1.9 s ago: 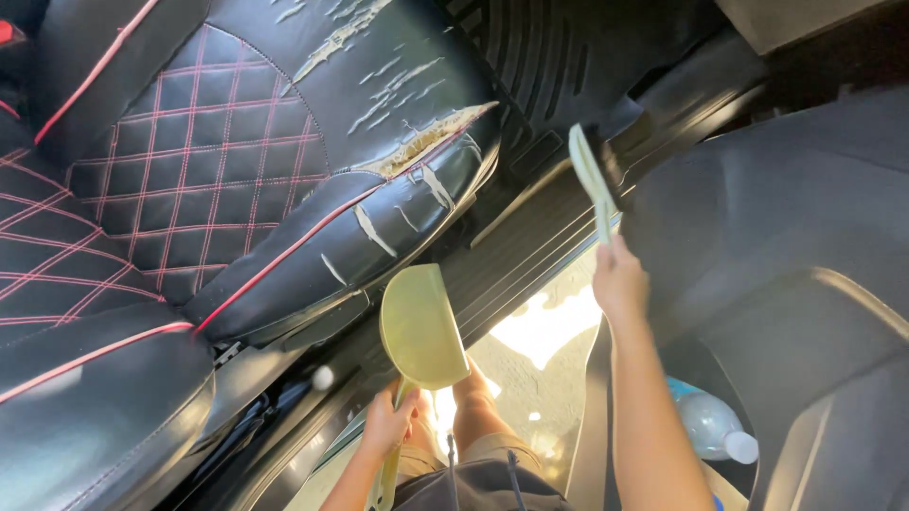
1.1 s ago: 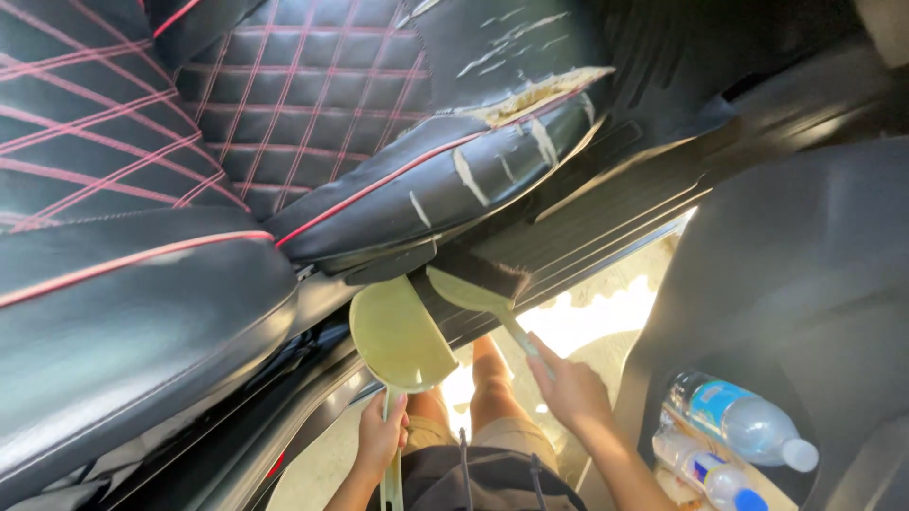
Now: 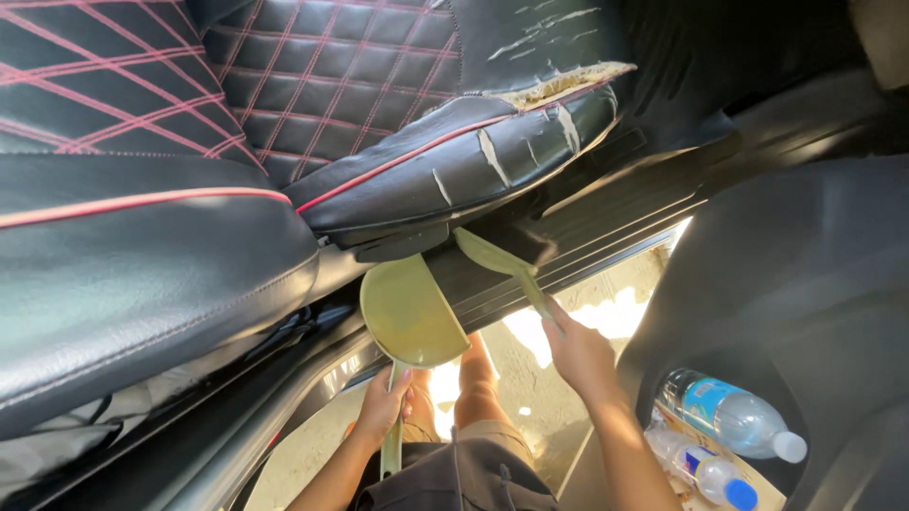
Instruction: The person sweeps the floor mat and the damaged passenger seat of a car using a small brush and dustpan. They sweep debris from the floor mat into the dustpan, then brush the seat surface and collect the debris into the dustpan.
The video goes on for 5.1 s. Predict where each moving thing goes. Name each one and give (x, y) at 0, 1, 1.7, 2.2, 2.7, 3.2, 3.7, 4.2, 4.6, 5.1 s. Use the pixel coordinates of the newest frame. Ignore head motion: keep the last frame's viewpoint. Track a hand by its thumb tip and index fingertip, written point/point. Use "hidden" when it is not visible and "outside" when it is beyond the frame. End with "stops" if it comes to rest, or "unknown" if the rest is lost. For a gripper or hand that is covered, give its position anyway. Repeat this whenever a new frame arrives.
pale green dustpan: (411, 318) (409, 332) (401, 343) (400, 333) (404, 328) (411, 326) (406, 323) (414, 325) (417, 321) (414, 317)
pale green hand brush with dark bristles: (504, 257) (417, 277) (416, 311) (480, 282) (464, 287) (499, 281) (524, 273) (527, 292) (501, 284) (508, 266)
left hand: (409, 369)/(412, 380) (414, 382)/(417, 398) (410, 381)/(413, 398) (406, 379)/(412, 391) (409, 374)/(416, 388) (411, 373)/(419, 385) (406, 373)/(412, 384) (412, 371)/(419, 384) (416, 367)/(421, 377) (412, 364)/(418, 375)
right hand: (549, 320)/(547, 296) (482, 320)/(477, 292) (477, 361)/(474, 337) (533, 333)/(532, 312) (529, 335)/(523, 313) (564, 337)/(562, 315) (583, 333)/(584, 313) (592, 342)/(592, 326) (545, 345)/(545, 327) (551, 319)/(552, 298)

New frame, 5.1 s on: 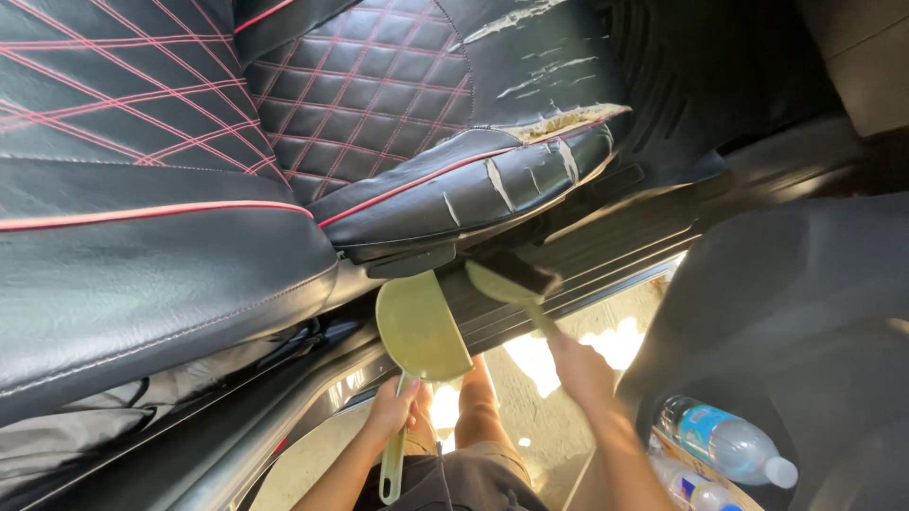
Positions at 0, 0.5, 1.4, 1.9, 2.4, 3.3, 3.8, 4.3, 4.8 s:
pale green hand brush with dark bristles: (511, 285) (469, 310) (478, 311) (457, 299) (447, 329) (441, 339) (448, 337) (449, 332) (458, 322)
left hand: (416, 379)/(422, 390) (407, 390)/(409, 405) (411, 387)/(413, 403) (407, 386)/(413, 399) (428, 382)/(435, 392) (439, 380)/(439, 375) (456, 385)/(459, 378) (458, 386)/(470, 387) (465, 388)/(477, 396)
right hand: (551, 337)/(553, 318) (516, 361)/(513, 347) (532, 363)/(528, 345) (510, 354)/(510, 335) (479, 395)/(473, 412) (456, 416)/(457, 437) (464, 420)/(461, 431) (448, 430)/(441, 433) (457, 421)/(449, 423)

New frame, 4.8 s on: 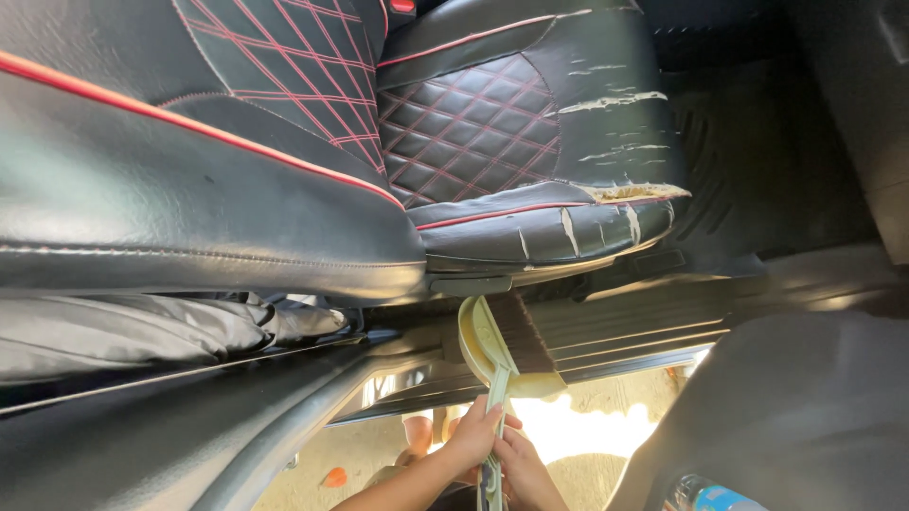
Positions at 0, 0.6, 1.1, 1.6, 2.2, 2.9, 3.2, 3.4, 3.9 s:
pale green dustpan: (479, 353) (483, 357) (488, 355) (488, 360) (490, 361) (500, 352) (474, 358) (465, 363) (479, 352)
pale green hand brush with dark bristles: (501, 342) (506, 346) (509, 344) (509, 349) (511, 349) (522, 343) (496, 347) (484, 351) (497, 339)
left hand: (497, 404)/(505, 415) (503, 403)/(507, 415) (503, 412)/(505, 410) (503, 415)/(503, 416) (503, 416)/(502, 419) (480, 406)/(485, 417) (461, 393)/(466, 402) (416, 384)/(394, 364) (423, 379)/(389, 357)
right hand: (484, 434)/(474, 435) (496, 419)/(480, 430) (504, 426)/(487, 443) (504, 421)/(483, 453) (507, 423)/(493, 456) (516, 417)/(497, 425) (502, 421)/(485, 429) (497, 424)/(481, 440) (508, 410)/(492, 424)

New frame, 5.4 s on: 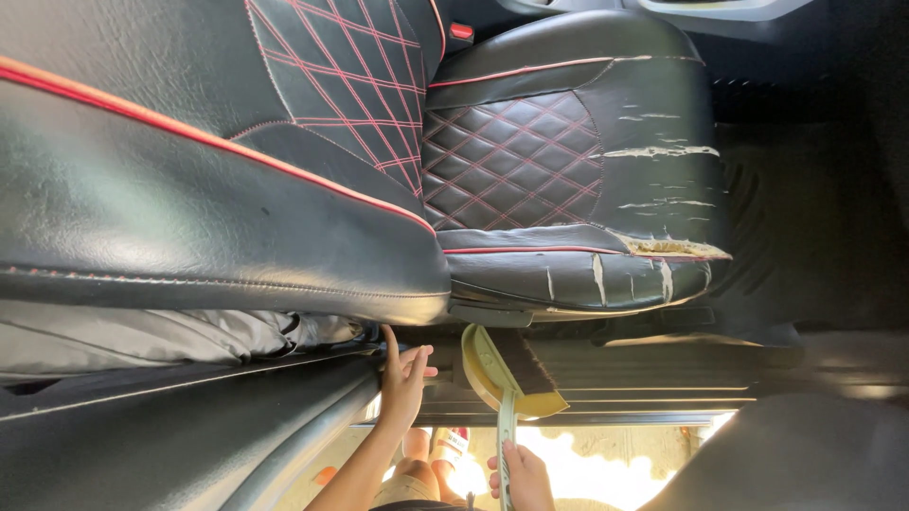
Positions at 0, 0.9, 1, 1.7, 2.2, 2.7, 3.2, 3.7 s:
pale green dustpan: (486, 376) (484, 390) (485, 390) (475, 400) (456, 412) (368, 496) outside outside
pale green hand brush with dark bristles: (506, 368) (504, 376) (503, 377) (495, 385) (481, 405) (393, 492) outside outside
left hand: (421, 349)/(382, 326) (425, 364)/(407, 331) (425, 366)/(410, 334) (404, 407)/(413, 390) (390, 457)/(402, 443) outside outside outside
right hand: (509, 440)/(491, 460) (512, 457)/(497, 469) (512, 458)/(497, 471) (502, 462)/(485, 482) (459, 489)/(433, 501) outside outside outside

